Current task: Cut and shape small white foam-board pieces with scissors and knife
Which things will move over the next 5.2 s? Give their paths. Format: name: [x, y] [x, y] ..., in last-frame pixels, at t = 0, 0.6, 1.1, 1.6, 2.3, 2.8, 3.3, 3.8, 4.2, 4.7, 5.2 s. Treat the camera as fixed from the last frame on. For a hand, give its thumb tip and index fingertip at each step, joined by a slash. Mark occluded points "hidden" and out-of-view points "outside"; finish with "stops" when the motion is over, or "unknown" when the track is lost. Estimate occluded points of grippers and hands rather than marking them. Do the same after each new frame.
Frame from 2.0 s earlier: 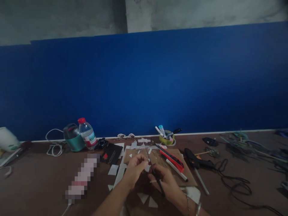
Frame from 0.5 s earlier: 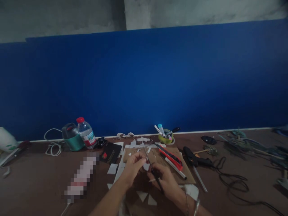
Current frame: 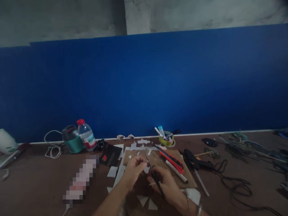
black-handled scissors: [153, 172] [153, 172] [157, 167] [158, 165] [151, 169] [163, 154] [162, 156] [165, 156] [165, 159] [153, 166] [154, 165]
tiny white foam-board piece: [147, 162] [147, 162] [149, 164] [141, 158] [141, 164] hidden hidden hidden hidden hidden hidden
small white foam-board strip with a dark side: [149, 152] [149, 152] [149, 152] [149, 152] [149, 152] [149, 152] [148, 149] [154, 156] [153, 157] [147, 146] [151, 151]
left hand: [147, 163]/[146, 165] [147, 162]/[145, 164] [150, 165]/[150, 168] [141, 161]/[144, 159] [136, 165]/[143, 165] [145, 158]/[147, 157] [145, 152]/[146, 153] [152, 160]/[152, 161] [151, 156]/[151, 162] [144, 149]/[144, 153] [149, 153]/[149, 157]
right hand: [148, 179]/[149, 179] [147, 178]/[150, 180] [153, 171]/[150, 167] [158, 170]/[154, 168] [156, 173]/[150, 172] [158, 153]/[160, 160] [155, 157]/[159, 162] [158, 155]/[161, 162] [157, 160]/[159, 160] [147, 170]/[149, 172] [148, 171]/[149, 171]

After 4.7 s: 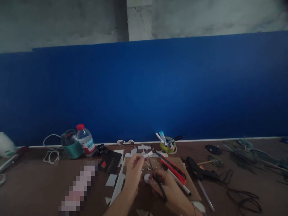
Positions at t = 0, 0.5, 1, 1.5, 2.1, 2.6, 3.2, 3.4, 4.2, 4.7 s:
small white foam-board strip with a dark side: [148, 155] [152, 160] [151, 159] [150, 161] stops
left hand: [144, 157]/[145, 161] [150, 162]/[149, 166] [150, 161]/[151, 166] [150, 162]/[150, 167] [150, 163]/[151, 166] [151, 163]/[152, 166] [149, 161]/[149, 166] [150, 161]/[149, 166] [150, 163]/[147, 166] [151, 164]/[148, 167]
right hand: [147, 181]/[150, 182] [149, 181]/[150, 182] [149, 180]/[151, 183] [150, 180]/[148, 177] [149, 180]/[147, 174] [149, 179]/[147, 173] [150, 179]/[152, 182] stops

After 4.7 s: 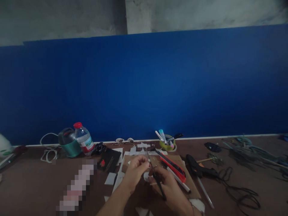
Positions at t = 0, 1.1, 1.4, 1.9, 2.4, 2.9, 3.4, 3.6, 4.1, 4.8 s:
small white foam-board strip with a dark side: [149, 161] [149, 161] [149, 161] [148, 162] [148, 161] [150, 161] [148, 160] [150, 162] [148, 162] [151, 173]
left hand: [151, 162]/[148, 165] [150, 164]/[147, 165] [149, 163]/[147, 164] [149, 163]/[147, 165] [151, 163]/[148, 165] [150, 163]/[147, 165] [149, 161]/[147, 163] [150, 162]/[148, 164] [149, 163]/[147, 165] [152, 173]/[150, 174]
right hand: [147, 180]/[150, 181] [148, 179]/[150, 181] [148, 178]/[151, 182] [147, 180]/[150, 181] [148, 180]/[150, 180] [148, 178]/[149, 181] [148, 177]/[150, 177] [149, 176]/[149, 176] [148, 180]/[151, 181] [156, 178]/[151, 173]

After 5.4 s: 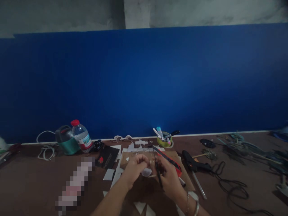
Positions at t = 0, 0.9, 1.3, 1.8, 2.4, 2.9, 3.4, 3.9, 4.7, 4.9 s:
right hand: [151, 168]/[150, 164] [147, 175]/[147, 173] [146, 175]/[148, 174] [146, 173]/[147, 173] [147, 173]/[148, 174] [147, 174]/[148, 175] [147, 175]/[149, 175] [148, 174]/[149, 176] [151, 170]/[150, 163] [154, 169]/[151, 162]

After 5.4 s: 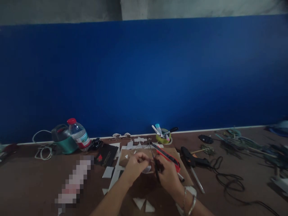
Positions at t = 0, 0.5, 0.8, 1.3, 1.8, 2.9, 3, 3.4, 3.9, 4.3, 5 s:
small white foam-board strip with a dark side: [150, 161] [150, 161] [150, 161] [147, 154] stops
left hand: [149, 161]/[149, 162] [150, 161]/[149, 163] [150, 160]/[149, 162] [147, 155]/[146, 158] stops
right hand: [156, 168]/[152, 166] [155, 167]/[151, 164] [156, 167]/[152, 165] [145, 171]/[147, 168] [146, 171]/[147, 170] [146, 171]/[148, 171] stops

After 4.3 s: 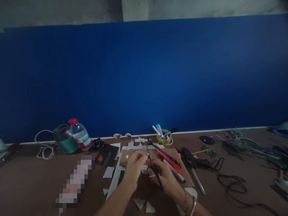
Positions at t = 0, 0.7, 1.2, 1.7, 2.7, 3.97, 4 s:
right hand: [146, 171]/[150, 173] [146, 171]/[150, 173] [146, 172]/[150, 174] [147, 170]/[149, 170] [152, 167]/[150, 164] [146, 171]/[149, 171] [146, 171]/[149, 171]

